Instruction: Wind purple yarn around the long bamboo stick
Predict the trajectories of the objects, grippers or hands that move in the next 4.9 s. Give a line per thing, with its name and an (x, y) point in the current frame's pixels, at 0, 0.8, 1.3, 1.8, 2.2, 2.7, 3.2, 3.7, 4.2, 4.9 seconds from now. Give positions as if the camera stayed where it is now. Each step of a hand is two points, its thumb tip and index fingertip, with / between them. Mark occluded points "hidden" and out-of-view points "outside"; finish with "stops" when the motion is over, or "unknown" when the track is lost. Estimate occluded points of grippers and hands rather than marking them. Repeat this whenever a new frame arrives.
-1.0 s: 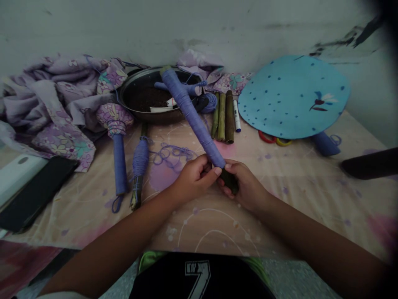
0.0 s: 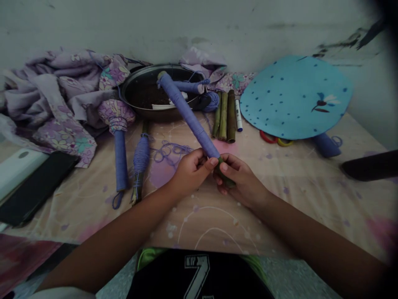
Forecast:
long bamboo stick wrapped in purple yarn: (195, 127) (197, 129) (195, 126) (190, 127) (189, 127) (206, 116) (206, 111) (202, 122) (210, 125) (195, 122)
left hand: (219, 160)/(215, 162) (221, 159)/(217, 159) (218, 159)/(214, 159) (221, 162)/(214, 162) (222, 167)/(218, 163) (221, 162)/(217, 158) (218, 159)/(213, 164) (227, 166)/(219, 156) (224, 163)/(219, 160) (223, 161)/(219, 160)
right hand: (222, 163)/(218, 166) (225, 156)/(219, 165) (223, 157)/(220, 166) (222, 161)/(218, 165) (226, 157)/(220, 168) (224, 161)/(222, 162) (226, 157)/(221, 162) (225, 157)/(225, 168) (227, 156)/(225, 166) (222, 163)/(222, 166)

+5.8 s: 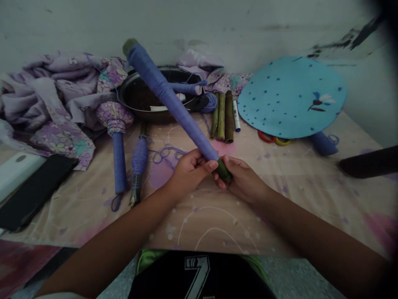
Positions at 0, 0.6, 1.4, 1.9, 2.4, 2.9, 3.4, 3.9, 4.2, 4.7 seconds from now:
long bamboo stick wrapped in purple yarn: (179, 113) (192, 122) (192, 133) (192, 111) (208, 121) (203, 119) (202, 113) (198, 129) (199, 118) (199, 120)
left hand: (219, 163)/(217, 161) (218, 161)/(214, 161) (219, 160)/(215, 161) (220, 164)/(218, 157) (216, 158)/(211, 154) (221, 169)/(217, 171) (218, 161)/(212, 162) (223, 166)/(221, 158) (219, 165)/(215, 160) (225, 172)/(223, 164)
right hand: (224, 157)/(217, 170) (224, 156)/(215, 172) (229, 155)/(216, 162) (222, 159)/(215, 170) (221, 160)/(224, 158) (221, 160)/(224, 157) (224, 157)/(220, 160) (225, 156)/(224, 164) (222, 158)/(220, 168) (224, 162)/(219, 170)

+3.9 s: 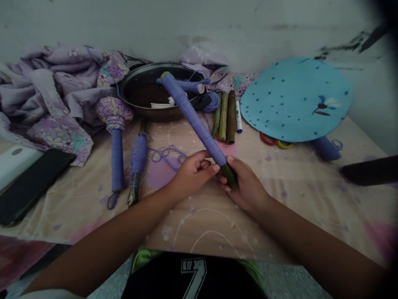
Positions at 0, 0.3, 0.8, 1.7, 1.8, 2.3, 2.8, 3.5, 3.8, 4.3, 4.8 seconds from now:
long bamboo stick wrapped in purple yarn: (200, 129) (201, 117) (201, 120) (190, 106) (190, 112) (196, 114) (195, 131) (194, 111) (191, 119) (199, 104) (200, 123)
left hand: (224, 168)/(221, 159) (220, 167)/(215, 161) (226, 174)/(223, 166) (224, 170)/(220, 166) (224, 169)/(218, 166) (221, 163)/(217, 159) (220, 163)/(217, 163) (223, 166)/(219, 165) (219, 162)/(211, 165) (221, 163)/(218, 163) (219, 163)/(214, 162)
right hand: (226, 157)/(225, 166) (223, 159)/(220, 170) (225, 164)/(219, 172) (227, 156)/(218, 171) (227, 157)/(218, 170) (224, 160)/(215, 170) (226, 158)/(215, 166) (225, 159)/(216, 173) (219, 169)/(212, 169) (225, 162)/(216, 171) (224, 158)/(212, 170)

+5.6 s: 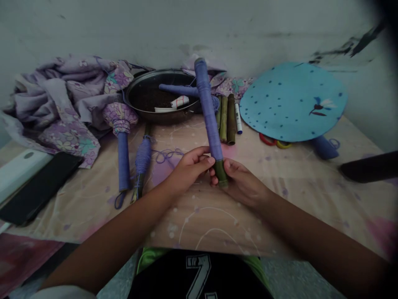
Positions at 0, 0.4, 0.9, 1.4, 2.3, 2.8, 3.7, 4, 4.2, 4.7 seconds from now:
long bamboo stick wrapped in purple yarn: (211, 123) (211, 129) (215, 129) (215, 128) (207, 127) (210, 117) (214, 133) (214, 132) (215, 128) (211, 116)
left hand: (218, 160)/(219, 154) (216, 161)/(217, 155) (219, 162)/(223, 154) (219, 164)/(221, 155) (220, 162)/(218, 159) (219, 161)/(218, 157) (221, 165)/(220, 164) (222, 165)/(220, 162) (222, 168)/(220, 164) (220, 166)/(216, 159)

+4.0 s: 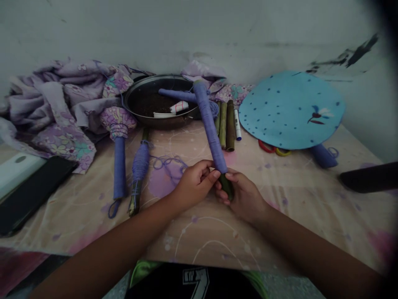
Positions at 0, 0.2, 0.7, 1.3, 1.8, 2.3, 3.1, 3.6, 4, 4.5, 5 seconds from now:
long bamboo stick wrapped in purple yarn: (213, 140) (214, 135) (210, 123) (207, 123) (205, 131) (206, 133) (211, 132) (202, 140) (212, 135) (208, 139) (212, 137)
left hand: (220, 173)/(219, 170) (221, 176)/(218, 171) (218, 174)/(214, 167) (219, 169)/(214, 165) (223, 177)/(219, 169) (221, 174)/(217, 169) (221, 172)/(217, 167) (218, 171)/(210, 168) (218, 171)/(216, 166) (217, 170)/(212, 169) (220, 175)/(216, 171)

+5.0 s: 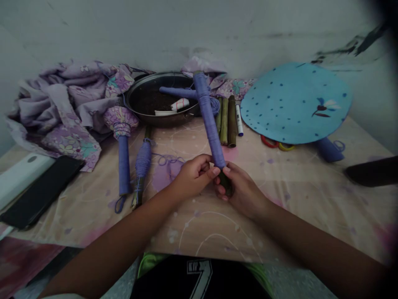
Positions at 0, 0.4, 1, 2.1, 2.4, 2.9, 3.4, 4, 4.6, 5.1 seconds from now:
long bamboo stick wrapped in purple yarn: (213, 134) (205, 136) (207, 121) (207, 133) (202, 136) (191, 135) (198, 135) (212, 130) (209, 132) (212, 132)
left hand: (221, 170)/(218, 167) (226, 173)/(221, 171) (221, 167)/(213, 162) (223, 172)/(219, 166) (223, 173)/(217, 167) (220, 168)/(210, 168) (224, 174)/(218, 169) (220, 171)/(210, 180) (222, 170)/(221, 169) (217, 167)/(217, 168)
right hand: (221, 169)/(218, 172) (223, 167)/(216, 175) (224, 167)/(217, 172) (224, 164)/(221, 176) (223, 165)/(220, 179) (223, 167)/(220, 172) (227, 164)/(222, 179) (230, 163)/(228, 175) (227, 160)/(223, 177) (225, 162)/(220, 169)

